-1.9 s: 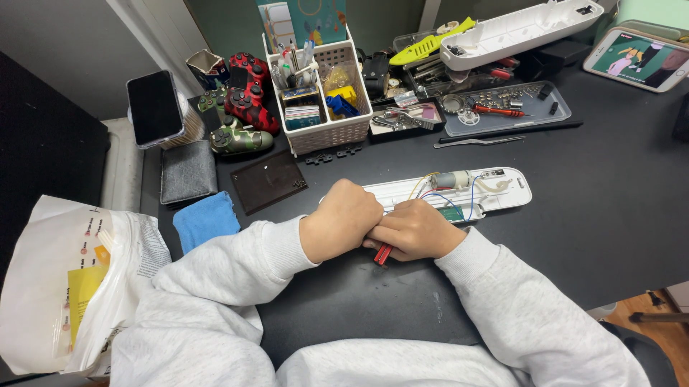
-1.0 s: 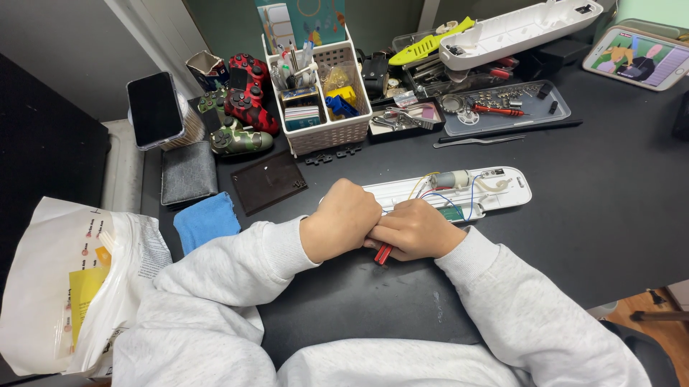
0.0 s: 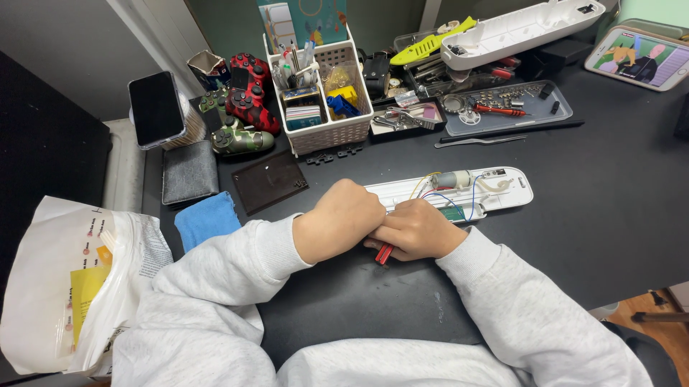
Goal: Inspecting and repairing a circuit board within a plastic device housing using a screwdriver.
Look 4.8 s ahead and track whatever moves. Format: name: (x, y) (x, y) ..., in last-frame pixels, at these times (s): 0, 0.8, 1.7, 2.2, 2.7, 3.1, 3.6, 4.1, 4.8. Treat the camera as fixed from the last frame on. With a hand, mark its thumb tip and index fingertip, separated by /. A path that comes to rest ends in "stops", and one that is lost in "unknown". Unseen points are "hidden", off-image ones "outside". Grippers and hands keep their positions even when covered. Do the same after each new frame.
red-handled hand tool: (384, 254) (385, 254) (385, 253) (388, 250) (398, 239) (405, 225) (409, 225) stops
left hand: (358, 220)/(356, 221) (359, 222)/(357, 220) (360, 223)/(358, 220) (357, 226)/(359, 218) (361, 217)/(361, 210) (368, 209)/(370, 206) (371, 206)/(374, 201) (366, 202)/(376, 191) (366, 201)/(366, 199)
right hand: (365, 238)/(374, 236) (365, 238)/(374, 236) (366, 239)/(375, 236) (366, 238)/(375, 235) (376, 222)/(379, 219) (382, 208)/(385, 205) stops

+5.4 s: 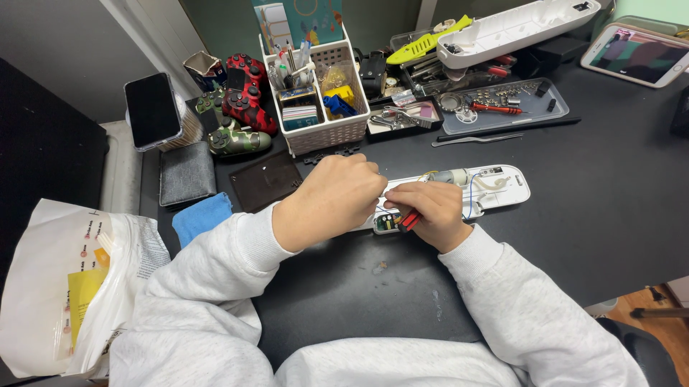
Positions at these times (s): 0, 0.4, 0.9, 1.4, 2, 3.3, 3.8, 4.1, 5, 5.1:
left hand: (369, 198)/(367, 195) (371, 197)/(367, 196) (370, 196)/(365, 194) (378, 194)/(370, 192) (379, 199)/(368, 198) (377, 199)/(374, 199) (374, 201)/(372, 201) (374, 202)/(374, 207) (381, 193)/(386, 187) (383, 193)/(387, 188)
right hand: (386, 199)/(387, 196) (387, 194)/(388, 194) (387, 194)/(387, 193) (385, 201)/(387, 197) (387, 198)/(389, 199) (387, 194)/(391, 203) (386, 197)/(392, 198) (383, 198)/(391, 199) (391, 195)/(400, 191) (392, 195)/(401, 189)

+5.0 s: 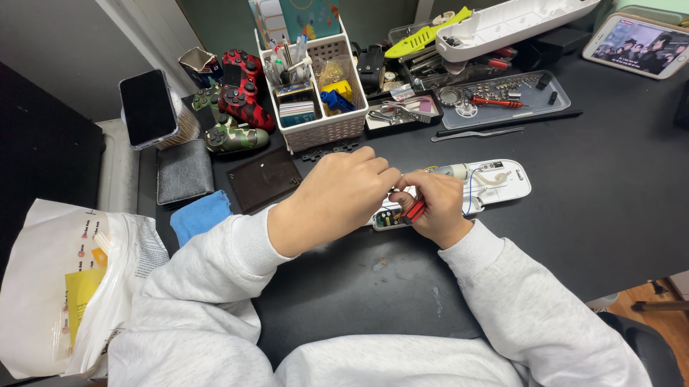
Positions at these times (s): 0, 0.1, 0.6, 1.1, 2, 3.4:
small black and silver component: (392, 190) (393, 191) (394, 189) (395, 187) (364, 128) (379, 143)
left hand: (378, 189)/(383, 184) (380, 190)/(384, 185) (382, 191)/(386, 195) (383, 184)/(378, 186) (350, 137)/(351, 137) (366, 144)/(364, 151)
right hand: (388, 192)/(398, 187) (390, 192)/(399, 185) (395, 194)/(399, 187) (394, 193)/(395, 182) (388, 195)/(383, 190) (387, 195)/(381, 195)

